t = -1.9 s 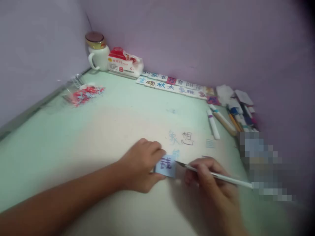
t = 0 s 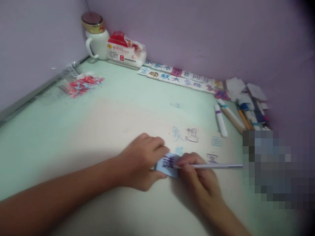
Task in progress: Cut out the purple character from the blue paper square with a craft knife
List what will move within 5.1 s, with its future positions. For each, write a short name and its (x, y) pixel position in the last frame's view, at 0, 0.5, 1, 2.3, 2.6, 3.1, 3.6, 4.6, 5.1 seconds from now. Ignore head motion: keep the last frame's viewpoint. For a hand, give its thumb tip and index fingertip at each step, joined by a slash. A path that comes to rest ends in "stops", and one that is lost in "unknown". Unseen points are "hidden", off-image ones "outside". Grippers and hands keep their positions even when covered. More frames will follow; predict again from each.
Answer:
silver craft knife: (207, 166) (207, 167) (207, 171) (209, 164) (209, 163) (210, 160) (218, 160) (213, 166) (214, 167)
right hand: (184, 163)/(179, 169) (183, 164)/(178, 169) (182, 167)/(178, 173) (182, 163)/(179, 169) (182, 162)/(179, 169) (185, 159)/(181, 168) (198, 155)/(189, 164) (184, 163)/(181, 171) (185, 163)/(181, 172)

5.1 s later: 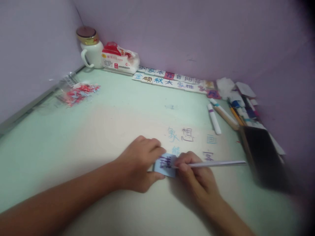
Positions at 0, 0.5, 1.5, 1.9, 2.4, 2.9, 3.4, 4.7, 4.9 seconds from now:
silver craft knife: (207, 164) (207, 166) (207, 164) (215, 168) (215, 173) (213, 175) (212, 176) (230, 158) (220, 153)
left hand: (161, 174)/(165, 158) (161, 173)/(165, 158) (163, 173)/(165, 158) (163, 174)/(164, 158) (162, 173)/(164, 157) (161, 172)/(164, 158) (161, 172)/(163, 157) (152, 141)/(154, 128) (138, 125)/(148, 123)
right hand: (181, 163)/(177, 171) (178, 165)/(175, 172) (179, 163)/(177, 170) (184, 162)/(180, 172) (179, 164)/(178, 173) (177, 166)/(177, 173) (178, 165)/(177, 176) (212, 146)/(215, 139) (206, 149)/(216, 133)

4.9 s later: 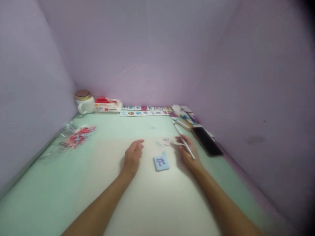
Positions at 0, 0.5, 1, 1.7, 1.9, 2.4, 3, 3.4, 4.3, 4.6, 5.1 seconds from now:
silver craft knife: (186, 145) (181, 144) (176, 144) (185, 153) (193, 155) (187, 153) (185, 153) (183, 153) (178, 154) stops
left hand: (140, 143)/(143, 142) (145, 144)/(143, 141) (150, 146)/(149, 148) (151, 154)/(152, 156) (161, 171)/(158, 154) (158, 167)/(157, 156) (159, 170)/(158, 156) (162, 168)/(160, 157) (163, 164)/(161, 151) stops
right hand: (180, 145)/(180, 135) (180, 146)/(182, 131) (180, 146)/(181, 131) (181, 149)/(182, 138) (182, 150)/(178, 145) (186, 148)/(179, 143) (185, 154)/(180, 153) (185, 153)/(180, 152) (174, 151)/(172, 154) stops

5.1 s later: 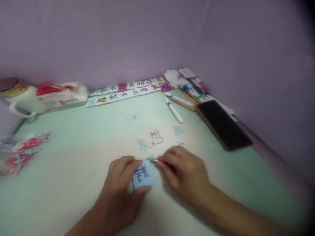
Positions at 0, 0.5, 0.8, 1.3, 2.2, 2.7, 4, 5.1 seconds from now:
right hand: (160, 161)/(158, 164) (159, 161)/(158, 163) (159, 163)/(159, 164) (159, 162)/(160, 166) (158, 162)/(158, 166) (158, 163)/(158, 168) (159, 166)/(161, 171) (158, 165)/(160, 169)

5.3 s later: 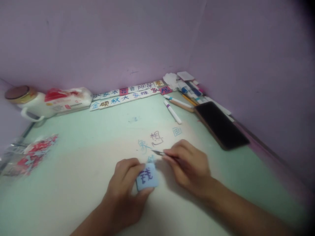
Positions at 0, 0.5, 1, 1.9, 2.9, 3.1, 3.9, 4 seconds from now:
silver craft knife: (174, 158) (171, 156) (170, 166) (169, 166) (169, 167) stops
right hand: (166, 156)/(163, 155) (169, 154)/(164, 152) (163, 162)/(161, 165) (160, 163)/(163, 169) (161, 164)/(164, 170) (159, 164)/(161, 169) (161, 165)/(163, 173) (160, 165)/(161, 172)

